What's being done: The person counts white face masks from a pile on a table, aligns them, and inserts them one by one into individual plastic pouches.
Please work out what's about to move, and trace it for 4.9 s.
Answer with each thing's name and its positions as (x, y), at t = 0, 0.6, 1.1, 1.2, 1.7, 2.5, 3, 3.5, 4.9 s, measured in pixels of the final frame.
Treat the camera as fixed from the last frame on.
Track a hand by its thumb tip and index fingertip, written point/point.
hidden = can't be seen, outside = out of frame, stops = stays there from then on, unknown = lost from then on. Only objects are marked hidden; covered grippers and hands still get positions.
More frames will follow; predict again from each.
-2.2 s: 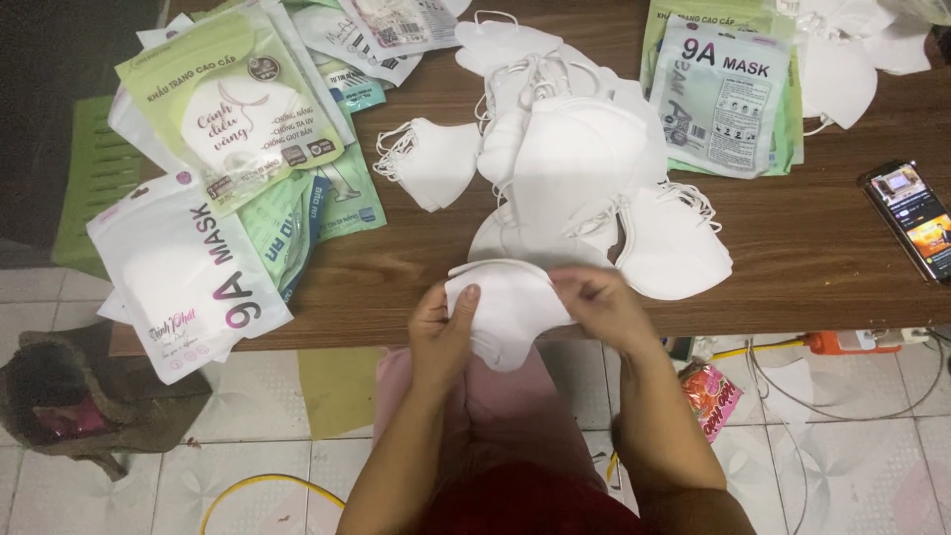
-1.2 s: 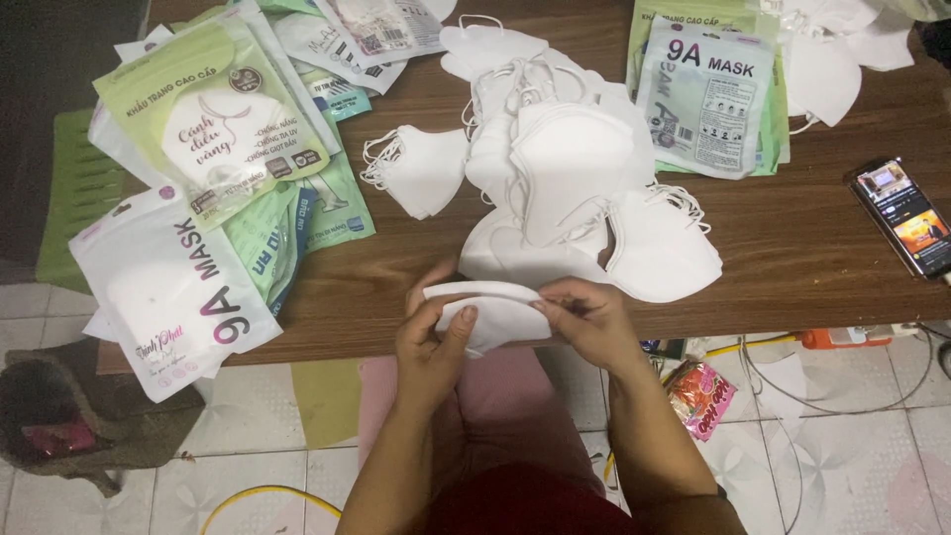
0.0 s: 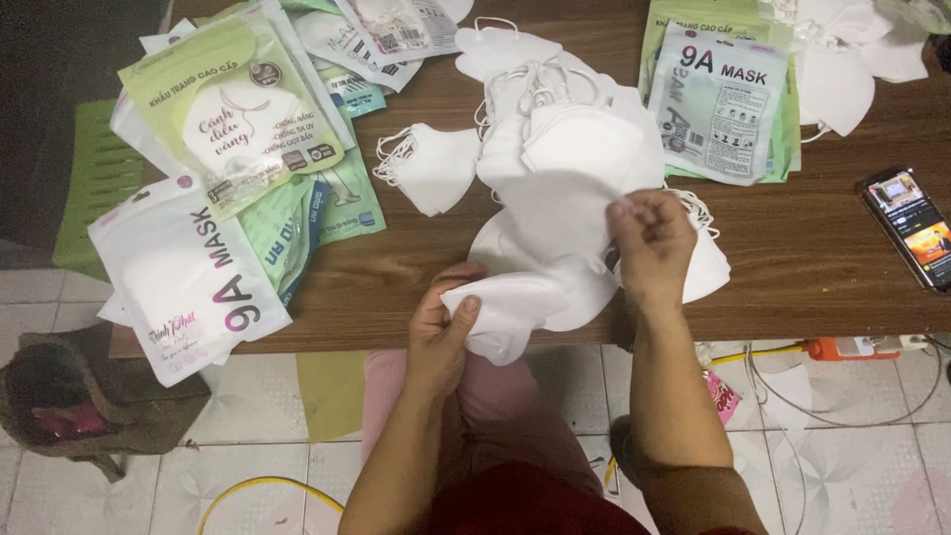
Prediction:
stack of white face masks: (502, 314) (500, 322) (506, 323) (508, 325) (499, 320) (494, 320) (504, 320) (506, 316) (408, 339)
white folded face mask: (576, 294) (576, 294) (576, 294) (576, 294) (576, 294) (576, 294) (576, 294) hidden (551, 298)
white folded face mask: hidden (584, 160) (577, 164) (579, 163) (574, 184) hidden hidden hidden hidden
white folded face mask: hidden hidden hidden hidden hidden (576, 164) (574, 169) (514, 262) hidden
left hand: (475, 287)/(474, 285) (457, 299)/(455, 289) (467, 299)/(464, 287) (469, 299)/(467, 289) (463, 304)/(459, 295) (451, 299)/(452, 290) (461, 299)/(462, 290) (456, 296)/(456, 288) (389, 296)/(394, 290)
right hand: (614, 206)/(625, 198) (603, 213)/(607, 207) (604, 163)/(636, 129) (602, 166)/(626, 133) (605, 175)/(625, 165) (613, 171)/(631, 148) (597, 174)/(623, 155) (547, 273)/(554, 245) (555, 353)/(554, 303)

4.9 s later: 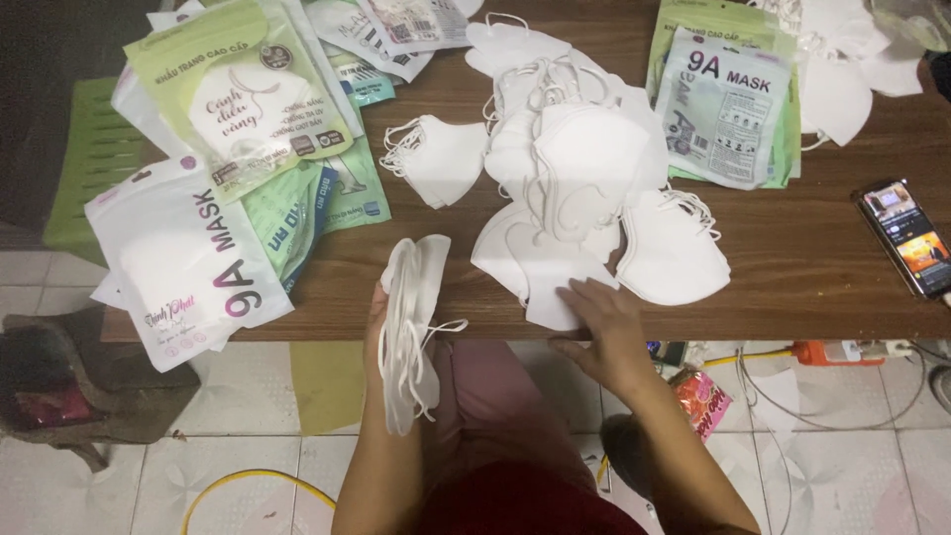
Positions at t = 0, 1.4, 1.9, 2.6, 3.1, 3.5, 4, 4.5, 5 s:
stack of white face masks: (412, 327) (480, 296) (449, 274) (516, 327) (484, 332) (448, 319) (469, 314) (470, 307) (483, 287)
white folded face mask: (505, 250) (505, 250) (505, 250) (505, 250) (505, 250) (514, 230) (494, 101) (426, 102) (426, 102)
white folded face mask: (565, 285) (543, 354) (523, 377) (510, 378) hidden hidden hidden hidden hidden
white folded face mask: hidden hidden hidden hidden hidden hidden hidden (580, 172) (592, 203)
left hand: (394, 284)/(399, 278) (445, 297)/(460, 289) (419, 289)/(426, 269) (488, 340)/(505, 313) (452, 302)/(449, 299) (409, 279)/(413, 276) (435, 281)/(437, 272) (434, 280)/(422, 252) (453, 274)/(447, 250)
right hand: (558, 345)/(560, 295) (584, 390)/(572, 311) (587, 428)/(570, 345) (540, 373)/(549, 372) (533, 304)/(546, 265) (523, 271)/(516, 233) (471, 106)/(513, 61) (582, 184)/(622, 129) (618, 188)/(637, 179)

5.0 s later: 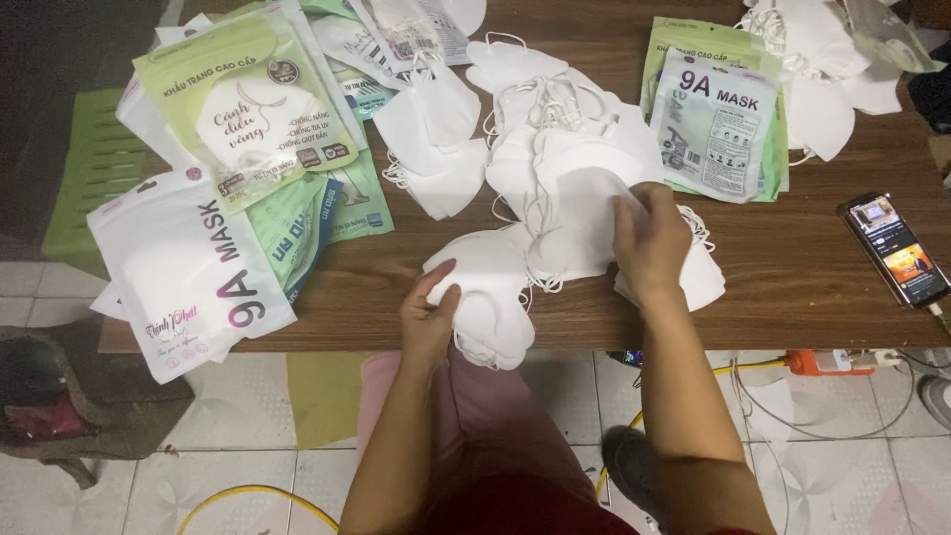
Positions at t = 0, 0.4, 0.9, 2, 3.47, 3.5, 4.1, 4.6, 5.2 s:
stack of white face masks: (484, 297) (486, 293) (502, 311) (473, 326) (512, 310) (513, 309) (498, 309) (476, 269) (463, 281)
white folded face mask: (591, 215) (552, 306) (501, 301) hidden hidden hidden hidden hidden hidden
left hand: (456, 284)/(450, 261) (475, 284)/(476, 270) (469, 277)/(491, 272) (449, 291)/(443, 282) (459, 293)/(484, 268) (457, 292)/(484, 269) (501, 326)/(478, 273) (480, 263)/(476, 265) (448, 268)/(461, 257)
right hand: (617, 201)/(635, 193) (577, 275)/(565, 264) (527, 289)/(514, 237) (523, 335)/(507, 286) (507, 295)/(506, 260) (506, 297)/(507, 261) (497, 319)/(516, 288) (514, 302)/(521, 270) (511, 317)/(508, 284)

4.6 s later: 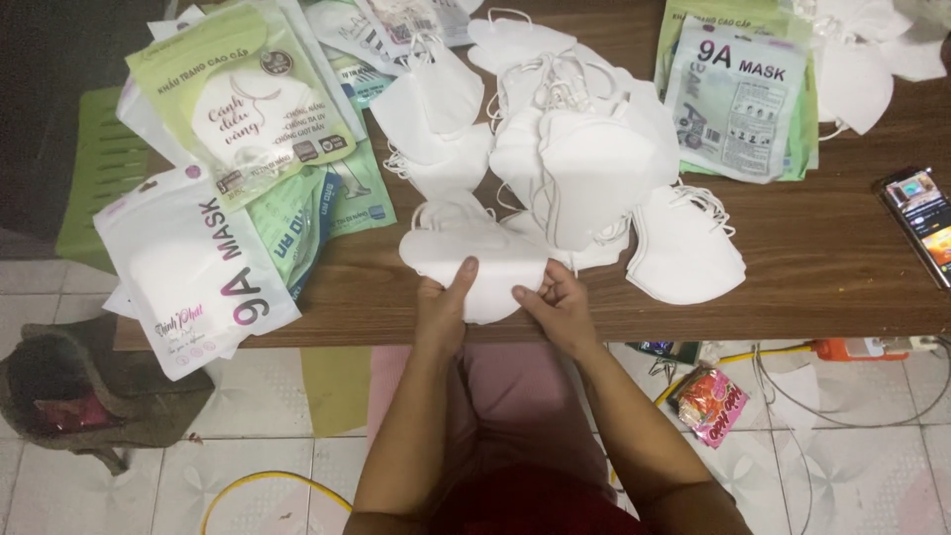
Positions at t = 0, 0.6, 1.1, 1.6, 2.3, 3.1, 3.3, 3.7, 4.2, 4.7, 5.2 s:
stack of white face masks: (475, 260) (463, 273) (458, 273) (455, 272) (459, 273) (461, 274) (457, 275) (460, 275) (461, 273) stops
left hand: (478, 254)/(476, 257) (447, 260)/(461, 247) (436, 258)/(467, 249) (440, 262)/(468, 251) (440, 263)/(461, 241) (440, 259)/(468, 242) (441, 264)/(471, 250) (439, 263)/(467, 252) (442, 267)/(464, 253) (448, 268)/(461, 248) (499, 258)/(440, 259)
right hand: (516, 293)/(523, 259) (513, 309)/(510, 274) (529, 283)/(520, 266) (521, 285)/(524, 259) (516, 291)/(521, 253) (519, 292)/(524, 253) (517, 291)/(511, 269) (518, 300)/(516, 275) (518, 294)/(511, 275) (517, 291)/(528, 243) (512, 301)/(550, 238)

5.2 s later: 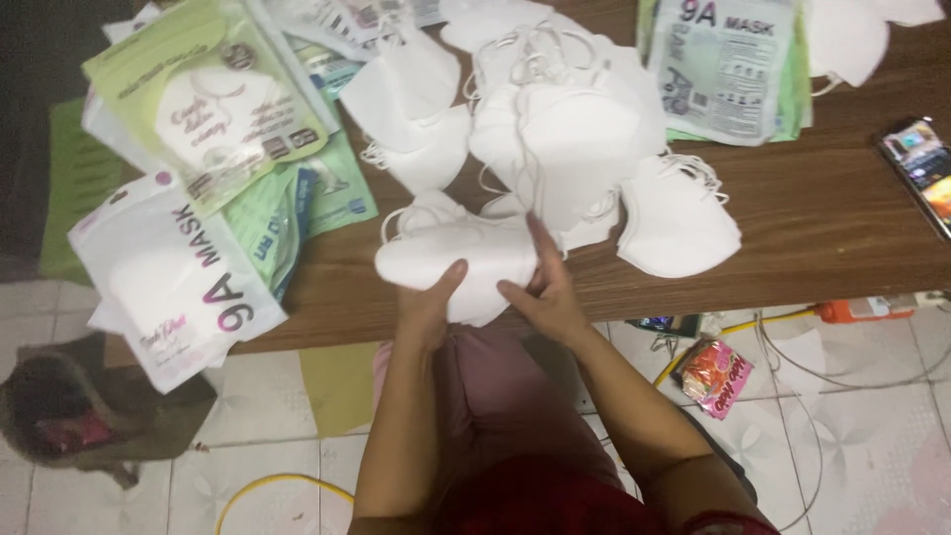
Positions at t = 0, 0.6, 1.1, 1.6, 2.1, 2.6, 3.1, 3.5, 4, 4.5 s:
stack of white face masks: (458, 260) (473, 260) (419, 241) (417, 243) (427, 241) (430, 241) (425, 244) (424, 242) (315, 275) (473, 236)
white 9A mask pouch: (718, 64) (718, 64) (718, 64) (718, 64) (718, 64) (718, 64) (732, 25) outside (524, 206) (500, 321)
left hand: (488, 242)/(430, 248) (477, 292)/(460, 264) (454, 259)/(455, 280) (445, 265)/(449, 282) (451, 261)/(454, 281) (459, 263)/(459, 281) (453, 273)/(454, 287) (453, 270)/(453, 280) (370, 275)/(358, 275) (490, 315)/(470, 300)
right hand: (505, 286)/(540, 218) (501, 278)/(509, 240) (714, 152)/(725, 117) (736, 130)/(741, 111) (726, 124)/(730, 102) (731, 123)/(734, 87) (764, 114)/(758, 107) (751, 18)/(752, 27) (418, 206)/(402, 178) (508, 256)/(511, 235)

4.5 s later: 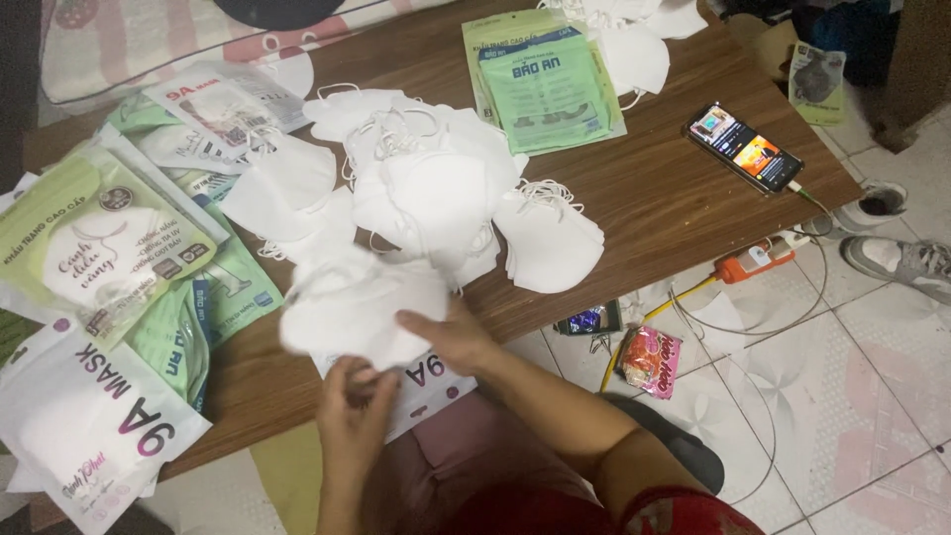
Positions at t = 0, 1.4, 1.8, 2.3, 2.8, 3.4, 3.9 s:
stack of white face masks: (364, 309) (500, 313) (447, 340) (468, 362) (473, 353) (446, 323) (461, 361)
white 9A mask pouch: (409, 379) (346, 331) (332, 342) (348, 336) (360, 325) (396, 328) (418, 383)
left hand: (396, 376)/(377, 367) (415, 356)/(406, 339) (417, 344)/(400, 328) (415, 339)/(408, 319) (430, 338)/(427, 316) (484, 371)/(482, 361) (367, 406)/(310, 374)
right hand: (398, 318)/(406, 297) (514, 320)/(516, 289) (465, 349)/(466, 329) (478, 360)/(462, 333) (469, 353)/(482, 361) (461, 344)/(467, 349) (471, 354)/(464, 339)

